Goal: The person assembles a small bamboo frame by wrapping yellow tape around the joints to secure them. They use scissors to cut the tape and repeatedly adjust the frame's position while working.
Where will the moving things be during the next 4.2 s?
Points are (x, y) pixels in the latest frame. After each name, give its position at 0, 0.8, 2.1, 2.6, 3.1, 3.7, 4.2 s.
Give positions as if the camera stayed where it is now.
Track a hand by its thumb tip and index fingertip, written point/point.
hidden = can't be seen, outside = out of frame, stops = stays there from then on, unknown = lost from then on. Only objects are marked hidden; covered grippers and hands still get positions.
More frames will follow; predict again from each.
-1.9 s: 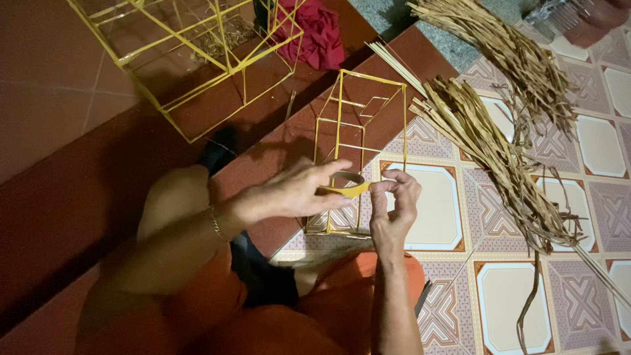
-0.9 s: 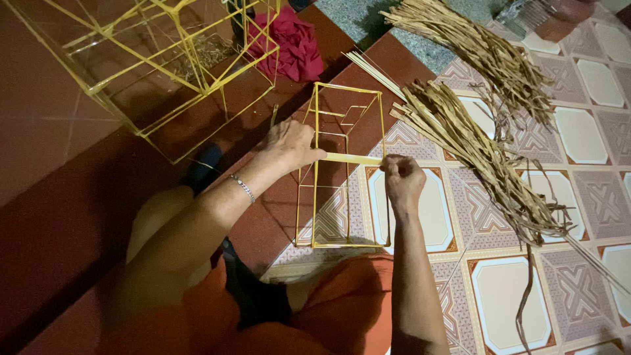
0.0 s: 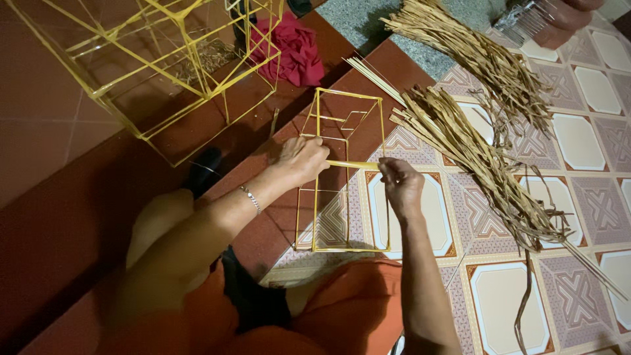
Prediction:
small yellow bamboo frame: (344, 170) (340, 166) (341, 169) (342, 164) (338, 162) (340, 160) (322, 157)
roll of yellow tape: (282, 158) (268, 155) (272, 162) (284, 163) (269, 175) (269, 171) (333, 158)
left hand: (324, 161)/(318, 159) (321, 154)/(319, 155) (330, 165)/(319, 157) (312, 144)/(317, 130) (310, 155)/(311, 162) (319, 156)/(303, 162) (346, 153)/(354, 155)
right hand: (381, 165)/(380, 162) (364, 165)/(372, 163) (380, 169)/(384, 158) (384, 161)/(389, 165) (375, 161)/(388, 155) (330, 146)/(329, 145) (379, 152)/(373, 153)

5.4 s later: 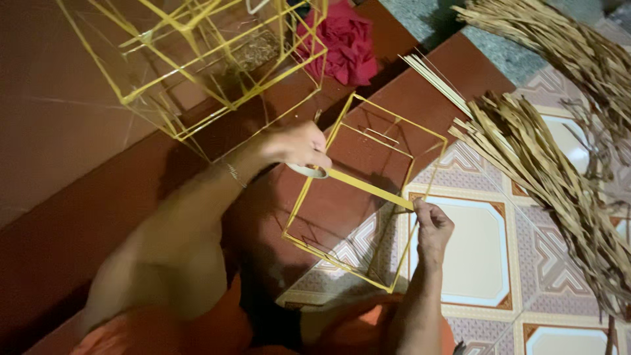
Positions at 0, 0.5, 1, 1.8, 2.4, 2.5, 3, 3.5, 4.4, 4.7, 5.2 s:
roll of yellow tape: (309, 167) (294, 151) (287, 152) (320, 195) stops
left hand: (325, 163)/(312, 160) (314, 160)/(306, 151) (316, 160)/(323, 155) (327, 158)/(324, 157) (330, 184)/(320, 181) (335, 194)/(322, 188) (348, 182)/(345, 190) (354, 179)/(359, 180) (370, 186)/(369, 188) (388, 188)/(389, 171) (396, 181)/(403, 176)
right hand: (420, 203)/(417, 205) (418, 204)/(415, 205) (416, 202)/(436, 193) (404, 203)/(410, 202) (443, 213)/(447, 207) (442, 212)/(441, 205) (442, 206)/(437, 205) (440, 207)/(435, 204) (441, 210)/(436, 208) stops

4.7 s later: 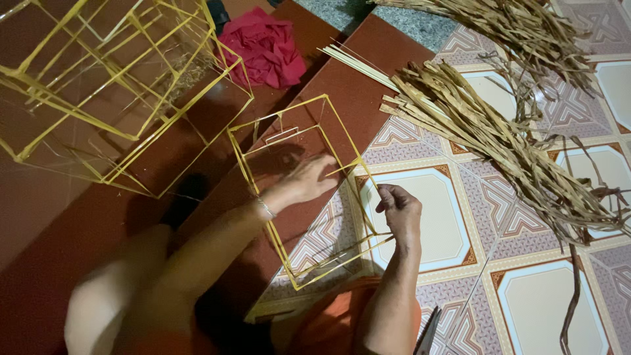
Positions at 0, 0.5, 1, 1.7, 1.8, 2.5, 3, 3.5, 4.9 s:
roll of yellow tape: (225, 211) (225, 211) (225, 211) (225, 211) (225, 211) (225, 211) (225, 211) hidden (213, 220)
left hand: (332, 180)/(330, 163) (342, 171)/(348, 165) (361, 163)/(358, 169) (315, 178)/(318, 177) (314, 187)/(316, 188) (328, 171)/(327, 177) (299, 180)/(295, 191) (290, 184)/(292, 187) (248, 196)/(255, 190)
right hand: (381, 189)/(378, 189) (380, 190)/(377, 190) (380, 191)/(377, 191) (380, 189)/(377, 189) (380, 189)/(378, 187) (379, 189)/(378, 189) (380, 187)/(379, 188) (383, 186)/(383, 186) (386, 186)/(391, 181)

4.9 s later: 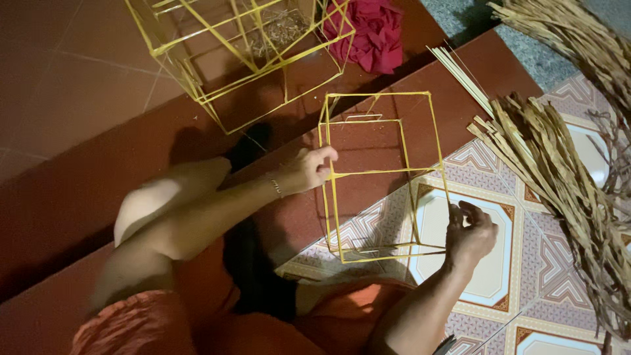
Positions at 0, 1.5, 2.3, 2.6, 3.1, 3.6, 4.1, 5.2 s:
small yellow bamboo frame: (382, 177) (378, 166) (383, 172) (380, 169) (380, 169) (378, 165) (371, 162) (396, 191)
roll of yellow tape: (308, 176) (309, 178) (310, 195) (309, 189) (307, 177) (300, 181) (296, 179) (421, 200)
left hand: (328, 167)/(334, 164) (338, 165)/(338, 152) (343, 171)/(344, 172) (339, 170)/(343, 168) (330, 175)/(326, 157) (323, 170)/(315, 180) (321, 172)/(320, 178) (428, 176)/(421, 189)
right hand: (456, 208)/(464, 205) (334, 178)/(340, 176) (326, 205)/(337, 198) (331, 202)/(336, 200) (334, 204)/(337, 200) (336, 199)/(338, 198) (329, 169)/(336, 160) (447, 203)/(432, 210)

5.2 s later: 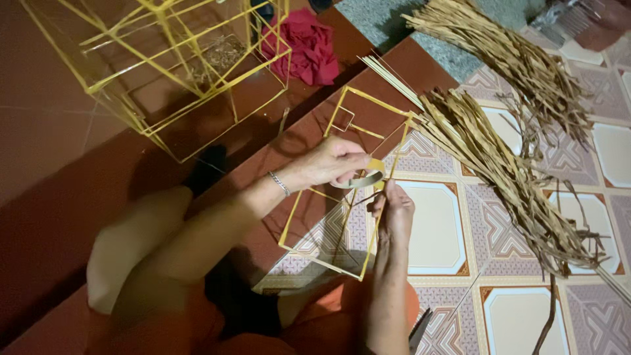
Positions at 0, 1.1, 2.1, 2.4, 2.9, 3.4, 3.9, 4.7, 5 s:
small yellow bamboo frame: (347, 180) (343, 185) (343, 186) (344, 184) (338, 180) (332, 181) stops
roll of yellow tape: (358, 175) (293, 148) (287, 175) stops
left hand: (368, 159)/(365, 173) (319, 160)/(303, 149) (318, 161)/(318, 155) (320, 162)/(319, 159) (315, 173)/(306, 170) (357, 182)/(352, 171) (355, 193)/(358, 175) (371, 152)/(362, 163) (372, 156)/(369, 164)
right hand: (392, 182)/(381, 191) (378, 189)/(374, 200) (369, 190)/(378, 189) (374, 182)/(383, 188) (385, 193)/(374, 184) (370, 195)/(361, 189) (345, 196)/(364, 172) (352, 192)/(356, 174) (356, 188)/(356, 173)

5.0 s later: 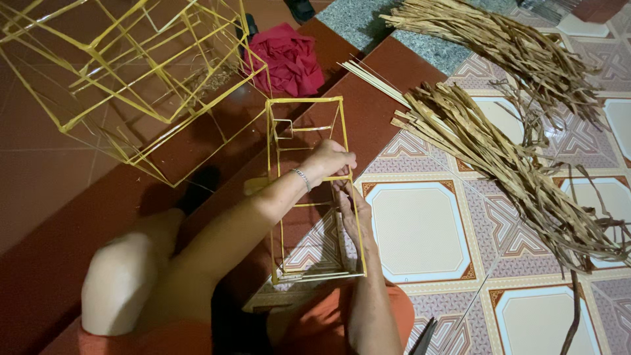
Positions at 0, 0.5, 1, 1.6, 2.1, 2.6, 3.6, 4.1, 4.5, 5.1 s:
small yellow bamboo frame: (314, 188) (314, 185) (311, 181) (311, 180) (315, 185) (319, 178) (312, 177) (315, 178) (320, 175) (314, 166)
left hand: (355, 159)/(352, 167) (346, 139)/(341, 121) (364, 209)/(354, 219) (366, 237)/(367, 249) (369, 264)/(360, 267) (289, 205)/(292, 205) (357, 273)/(356, 271) (361, 279)/(361, 268) (325, 267)/(326, 256) (295, 249)/(302, 249)
right hand: (339, 193)/(340, 178) (340, 193)/(339, 181) (341, 198)/(338, 182) (341, 188)/(335, 183) (342, 188)/(335, 185) (341, 188)/(340, 186) (344, 193)/(345, 187) (339, 198)/(344, 189) (353, 197)/(356, 190) (387, 248)/(372, 241)

